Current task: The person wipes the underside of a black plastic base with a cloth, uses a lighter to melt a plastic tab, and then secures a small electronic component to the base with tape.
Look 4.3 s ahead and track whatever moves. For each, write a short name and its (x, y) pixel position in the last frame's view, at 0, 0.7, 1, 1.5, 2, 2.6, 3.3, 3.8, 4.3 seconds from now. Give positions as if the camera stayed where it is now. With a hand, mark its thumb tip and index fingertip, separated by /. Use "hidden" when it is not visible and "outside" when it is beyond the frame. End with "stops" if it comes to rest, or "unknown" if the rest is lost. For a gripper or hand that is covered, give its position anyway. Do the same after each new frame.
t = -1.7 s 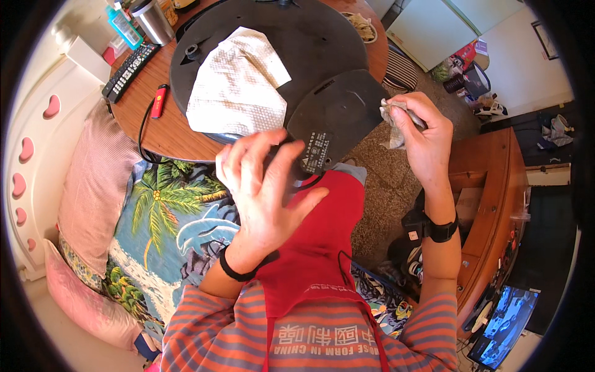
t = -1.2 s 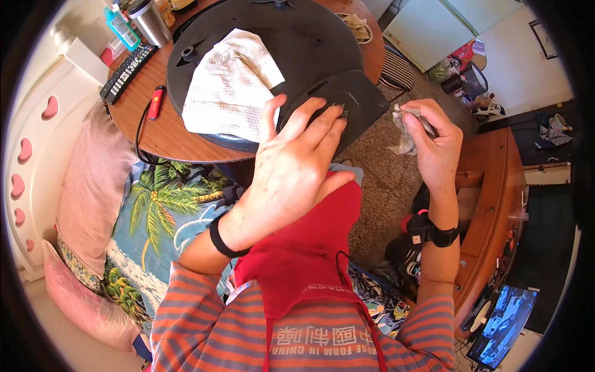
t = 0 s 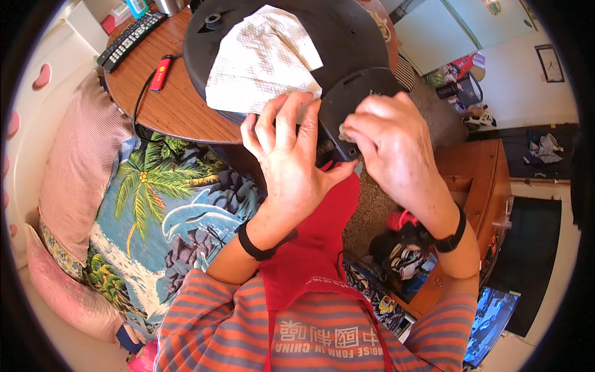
crumpled soiled wipe: (346, 133) (331, 131) (321, 118) (324, 93) (314, 111) (328, 133) (340, 142) (431, 143) (415, 124)
left hand: (342, 159)/(318, 102) (338, 155)/(315, 104) (337, 156)/(311, 105) (337, 153)/(313, 103) (336, 152)/(312, 103) (334, 154)/(310, 102) (332, 153)/(311, 105) (328, 156)/(301, 104) (323, 175)/(294, 113)
right hand: (351, 122)/(351, 126) (339, 125)/(337, 128) (331, 118)/(335, 121) (328, 90)/(332, 92) (328, 119)/(331, 119) (338, 132)/(338, 129) (349, 143)/(349, 139) (433, 131)/(429, 124) (422, 114)/(415, 103)

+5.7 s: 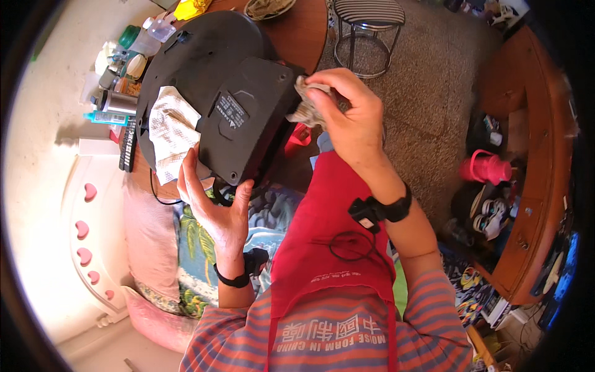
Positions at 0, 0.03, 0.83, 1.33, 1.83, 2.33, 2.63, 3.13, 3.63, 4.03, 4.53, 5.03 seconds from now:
crumpled soiled wipe: (308, 103) (305, 104) (287, 105) (245, 180) (255, 167) (263, 160) (268, 165) (279, 168) (278, 165) (266, 173) (277, 174) (272, 175)
left hand: (255, 175)/(187, 151) (255, 174)/(188, 150) (234, 175)/(197, 137) (222, 183)/(195, 141) (212, 182)/(196, 140) (212, 174)/(196, 143) (214, 173)/(198, 143) (216, 173)/(200, 143) (216, 175)/(201, 145) stops
right hand: (308, 92)/(309, 83) (304, 94)/(305, 85) (280, 108)/(281, 106) (252, 176)/(251, 173) (264, 169)/(257, 171) (270, 157)/(261, 158) (275, 155)/(266, 154) (274, 149)/(274, 147) (274, 152)/(271, 149) (269, 166)/(262, 159) (290, 162)/(271, 159) (290, 170)/(269, 161)

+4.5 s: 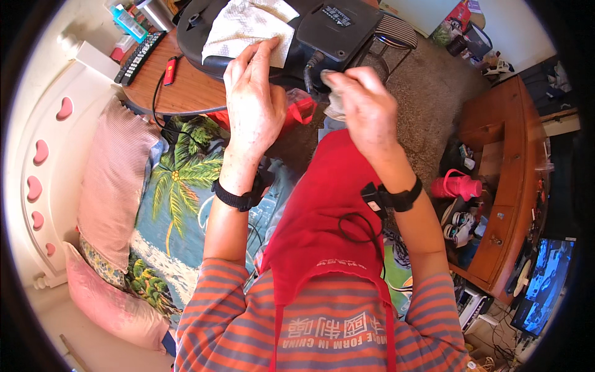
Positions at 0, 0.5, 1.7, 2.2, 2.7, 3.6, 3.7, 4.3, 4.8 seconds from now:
crumpled soiled wipe: (334, 98) (333, 94) (345, 109) (344, 107) (334, 93) (360, 108) (354, 102) (339, 97) (338, 92)
left hand: (266, 83)/(280, 39) (266, 87)/(274, 40) (306, 87)/(318, 94) (314, 95)/(323, 96) (312, 100)/(322, 94) (313, 103)/(323, 94) (315, 103)/(324, 93) (313, 105)/(321, 92) (307, 121)/(313, 98)
right hand: (349, 91)/(338, 79) (348, 97)/(341, 77) (354, 101)/(326, 75) (361, 101)/(329, 73) (361, 95)/(319, 71) (364, 99)/(334, 76) (366, 98)/(338, 76) (347, 87)/(316, 70) (347, 95)/(319, 78)

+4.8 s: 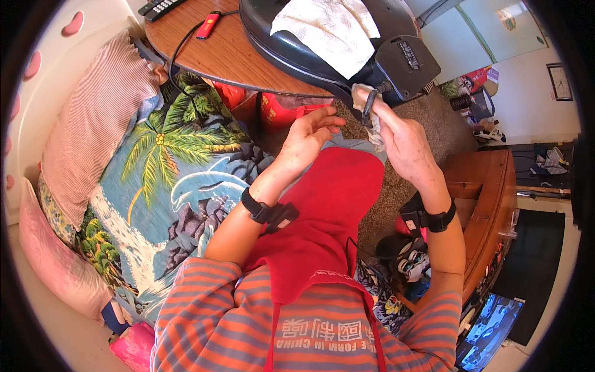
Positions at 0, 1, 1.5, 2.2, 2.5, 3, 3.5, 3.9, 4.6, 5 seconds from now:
white embossed paper towel: (328, 30) (328, 30) (328, 30) (328, 30) (328, 30) (334, 23) (325, 10) (330, 10) (325, 9) (311, 12)
crumpled soiled wipe: (371, 119) (365, 101) (365, 97) (374, 108) (360, 95) (421, 136) (394, 62) (364, 63) (451, 61) (430, 66)
left hand: (326, 133)/(337, 112) (331, 120)/(341, 102) (338, 118)/(346, 99) (338, 116)/(347, 101) (339, 116)/(346, 102) (331, 62)/(336, 42) (292, 11)/(284, 4) (298, 11)/(287, 4) (294, 23)/(298, 7) (299, 65)/(304, 26)
right hand: (377, 125)/(359, 99) (387, 123)/(373, 94) (386, 112)/(374, 82) (396, 129)/(380, 94) (389, 120)/(373, 87) (421, 134)/(418, 112) (400, 63)/(401, 41) (380, 68)/(371, 56) (447, 64)/(446, 55) (429, 67)/(426, 56)

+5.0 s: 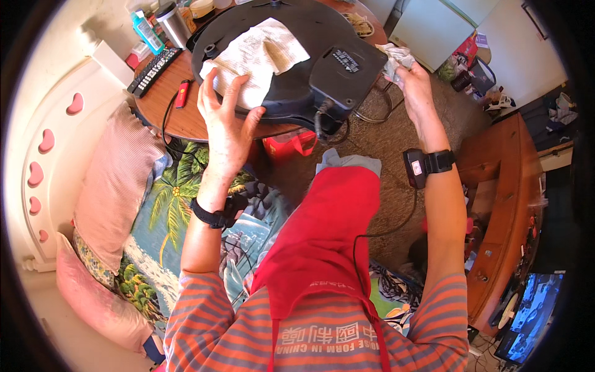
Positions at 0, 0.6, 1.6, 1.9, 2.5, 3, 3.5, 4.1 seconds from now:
black round electric griddle: (286, 61) (268, 72) (271, 65) stops
white embossed paper towel: (251, 61) (226, 55) stops
crumpled soiled wipe: (396, 61) (369, 100) (378, 119) (373, 115) (333, 98) (350, 110) (340, 106) (349, 81)
left hand: (261, 109)/(250, 75) (197, 108)/(182, 87) (302, 194)/(303, 194) (305, 181)/(299, 168) (283, 140)/(299, 92) (289, 139)/(304, 93) (284, 137)/(300, 91) (280, 138)/(299, 91)
right hand: (395, 63)/(390, 53) (370, 101)/(360, 82) (377, 119)/(381, 107) (372, 116)/(375, 103) (340, 96)/(341, 93) (347, 108)/(349, 104) (339, 103)/(343, 99) (350, 74)/(349, 72)

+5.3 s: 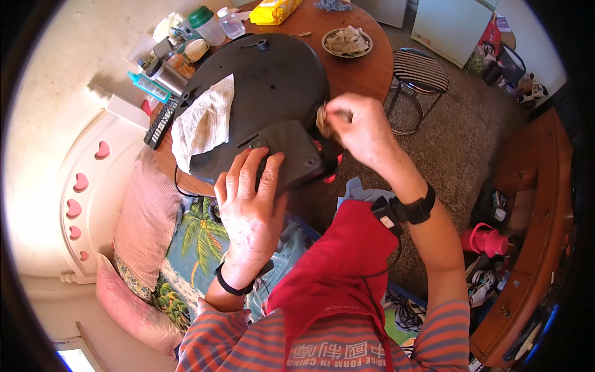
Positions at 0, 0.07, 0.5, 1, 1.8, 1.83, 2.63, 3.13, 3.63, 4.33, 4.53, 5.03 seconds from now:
crumpled soiled wipe: (325, 121) (320, 129) (333, 166) (318, 142) (372, 92) (372, 81) (346, 37) stops
left hand: (276, 195)/(279, 153) (275, 195)/(277, 154) (277, 190)/(277, 151) (273, 193)/(275, 153) (268, 199)/(247, 150) (267, 200)/(246, 152) (231, 177)/(225, 153) (324, 150)/(392, 126) (470, 305)/(493, 280) (464, 226)/(479, 208) (446, 185)/(446, 180) (493, 218)/(489, 217)
right hand: (331, 111)/(329, 107) (329, 122)/(326, 119) (340, 162)/(333, 164) (329, 147)/(319, 143) (383, 87)/(378, 79) (381, 75)/(377, 70) (393, 63)/(388, 57) (517, 208)/(480, 142) (499, 258)/(488, 223) (486, 224)/(477, 202) (520, 205)/(527, 193) (536, 234)/(548, 223)

